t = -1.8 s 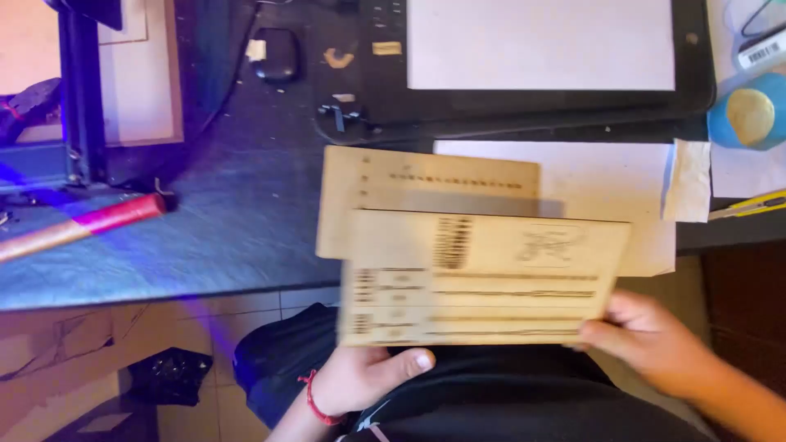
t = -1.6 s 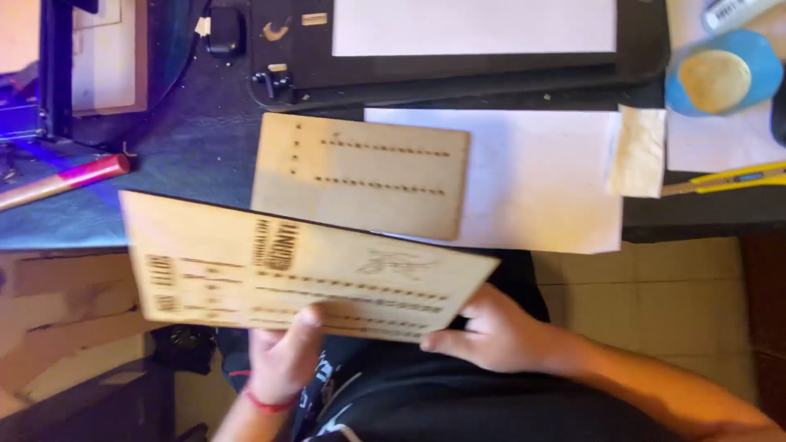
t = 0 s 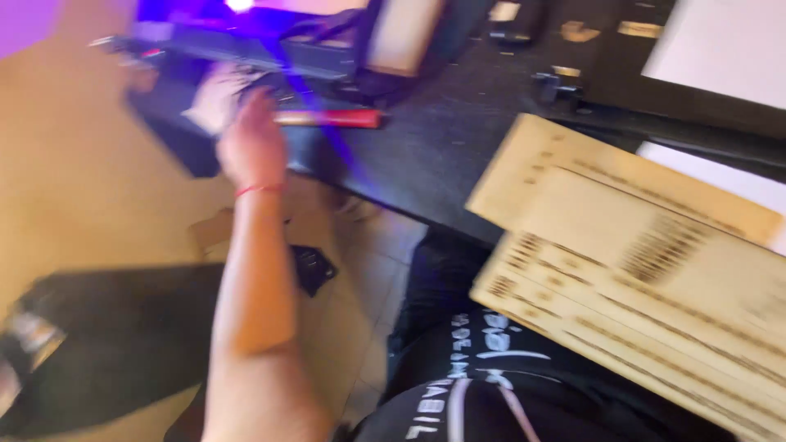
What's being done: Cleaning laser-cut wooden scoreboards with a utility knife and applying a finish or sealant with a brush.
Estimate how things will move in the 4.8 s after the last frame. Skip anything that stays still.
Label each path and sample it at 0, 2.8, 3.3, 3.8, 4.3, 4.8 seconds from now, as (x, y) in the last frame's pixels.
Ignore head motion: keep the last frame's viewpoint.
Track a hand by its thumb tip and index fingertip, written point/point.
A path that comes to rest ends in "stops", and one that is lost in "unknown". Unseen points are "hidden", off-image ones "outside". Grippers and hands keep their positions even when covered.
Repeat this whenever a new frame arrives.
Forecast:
engraved wooden scoreboard: (651, 289) (424, 413) (404, 435) (392, 437) (389, 438) (397, 436)
yellow utility knife: hidden hidden (478, 382) (472, 407) (482, 416) (491, 410)
left hand: (268, 109)/(267, 105) (426, 393)/(435, 364) (402, 420)/(411, 386) (394, 427)/(402, 392) (394, 433)/(404, 396) (403, 434)/(412, 395)
right hand: (689, 344)/(724, 315) outside (459, 410)/(449, 371) (447, 436)/(438, 397) outside/(444, 407) (466, 436)/(460, 401)

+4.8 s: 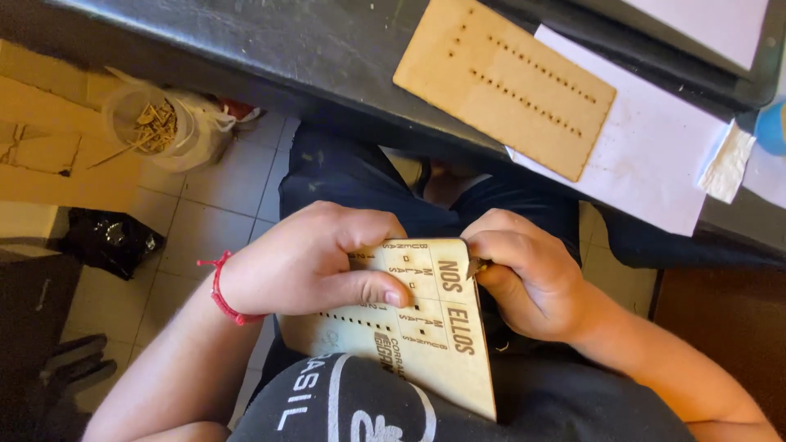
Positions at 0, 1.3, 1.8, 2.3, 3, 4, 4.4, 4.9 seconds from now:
engraved wooden scoreboard: (391, 317) (390, 315) (391, 317) (395, 318) (397, 315) (349, 315) (263, 133) (436, 81)
yellow utility knife: (481, 264) (484, 326) (485, 324) (488, 294) (516, 302) (522, 300) (488, 285) (536, 242)
left hand: (407, 304)/(394, 272) (406, 304)/(396, 272) (407, 303)/(395, 272) (411, 304)/(402, 271) (413, 299)/(403, 270) (400, 288)/(358, 265) (245, 119)/(188, 125) (330, 35)/outside
right hand: (487, 277)/(465, 251) (481, 307)/(473, 301) (487, 311)/(474, 296) (489, 294)/(474, 273) (504, 375)/(508, 273) (471, 295)/(511, 314) (451, 282)/(479, 289) (481, 254)/(486, 252)

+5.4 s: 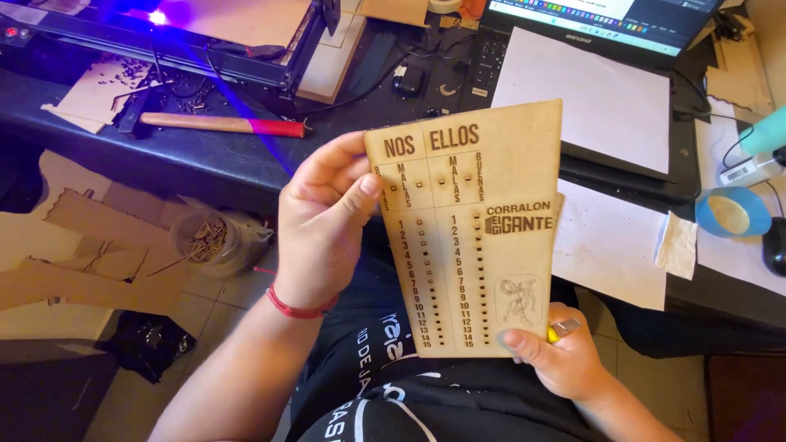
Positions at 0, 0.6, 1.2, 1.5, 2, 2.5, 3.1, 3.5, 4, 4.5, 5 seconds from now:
engraved wooden scoreboard: (464, 231) (441, 199) (439, 187) (437, 197) (436, 204) (439, 206) (422, 192) (407, 194) (403, 192) (398, 185) (404, 182)
yellow utility knife: (559, 330) (551, 313) (529, 241) (514, 259) (516, 256) (517, 256) (480, 193) (411, 164) (404, 161) (424, 178) (476, 191)
left hand: (381, 184)/(378, 139) (364, 168)/(357, 143) (358, 160)/(364, 146) (369, 165)/(374, 151) (387, 154)/(369, 157) (391, 158)/(380, 168) (369, 148)/(361, 149) (388, 174)/(357, 132) (389, 175)/(358, 134) (351, 157)/(356, 137) (372, 221)/(367, 176)
right hand: (505, 336)/(517, 357) (501, 313)/(498, 293) (501, 233)/(477, 211) (492, 269)/(467, 231) (487, 269)/(457, 236) (487, 272)/(462, 236) (474, 196)/(464, 182) (409, 165)/(417, 164) (405, 164)/(416, 163) (411, 158)/(414, 149) (437, 179)/(445, 173)

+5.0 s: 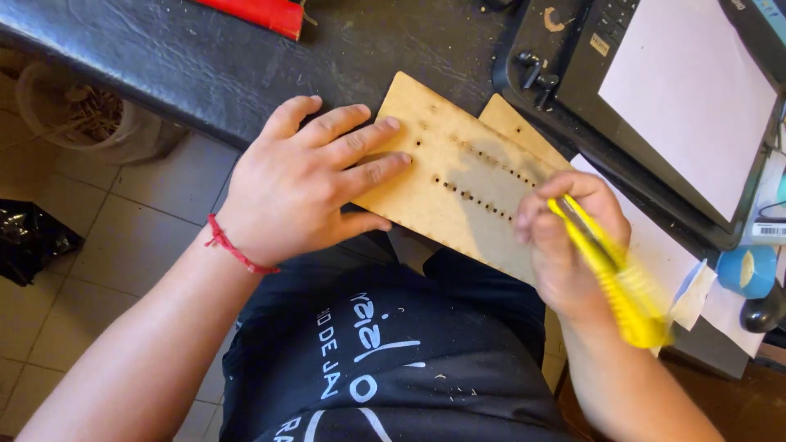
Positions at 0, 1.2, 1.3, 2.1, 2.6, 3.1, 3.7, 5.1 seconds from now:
engraved wooden scoreboard: (467, 184) (439, 164) (440, 163) (436, 162) (432, 163) (430, 167) (429, 167) (448, 156)
yellow utility knife: (602, 264) (512, 151) (511, 150) (501, 168) (499, 167) (504, 163) (504, 162) (556, 188)
left hand: (396, 228)/(407, 155) (385, 219)/(396, 156) (384, 218)/(396, 156) (384, 217)/(396, 155) (384, 220)/(396, 156) (381, 221)/(395, 155) (379, 221)/(394, 155) (388, 217)/(398, 150)
right hand: (541, 217)/(540, 193) (457, 114)/(462, 110) (456, 112)/(461, 110) (451, 112)/(453, 136) (450, 113)/(451, 135) (450, 108)/(461, 128) (450, 107)/(461, 125) (501, 137)/(501, 156)

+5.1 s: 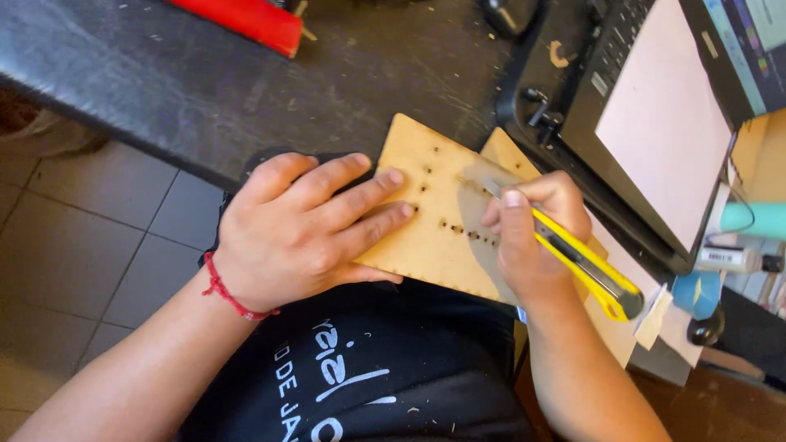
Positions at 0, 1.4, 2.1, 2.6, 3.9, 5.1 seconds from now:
engraved wooden scoreboard: (467, 219) (471, 217) (471, 216) (472, 218) (489, 230) (500, 233)
yellow utility knife: (570, 250) (553, 250) (550, 248) (564, 246) (562, 254) (620, 299)
left hand: (399, 284)/(408, 204) (406, 283)/(413, 203) (406, 282)/(413, 203) (408, 283)/(414, 204) (420, 291)/(419, 200) (419, 188)/(384, 91)
right hand: (516, 192)/(510, 208) (497, 191)/(496, 201) (497, 187)/(492, 211) (510, 184)/(509, 201) (517, 195)/(508, 209) (600, 242)/(564, 235)

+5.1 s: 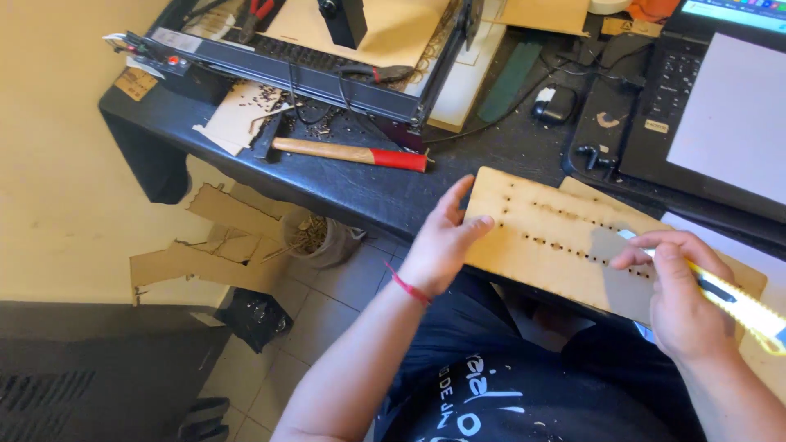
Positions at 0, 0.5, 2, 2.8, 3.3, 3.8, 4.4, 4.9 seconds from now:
engraved wooden scoreboard: (567, 246) (539, 249) (537, 246) stops
yellow utility knife: (715, 292) (623, 238) (640, 234) (629, 252) (630, 251) (614, 257) (622, 252) (641, 259)
left hand: (489, 218)/(473, 178) (488, 205)/(474, 172) stops
right hand: (664, 242)/(635, 243) (568, 215)/(563, 212) (579, 209)/(580, 223) (569, 225)/(573, 230) (572, 222)/(571, 234) (568, 222)/(580, 236) (573, 222)/(573, 240) (587, 221)/(589, 238)

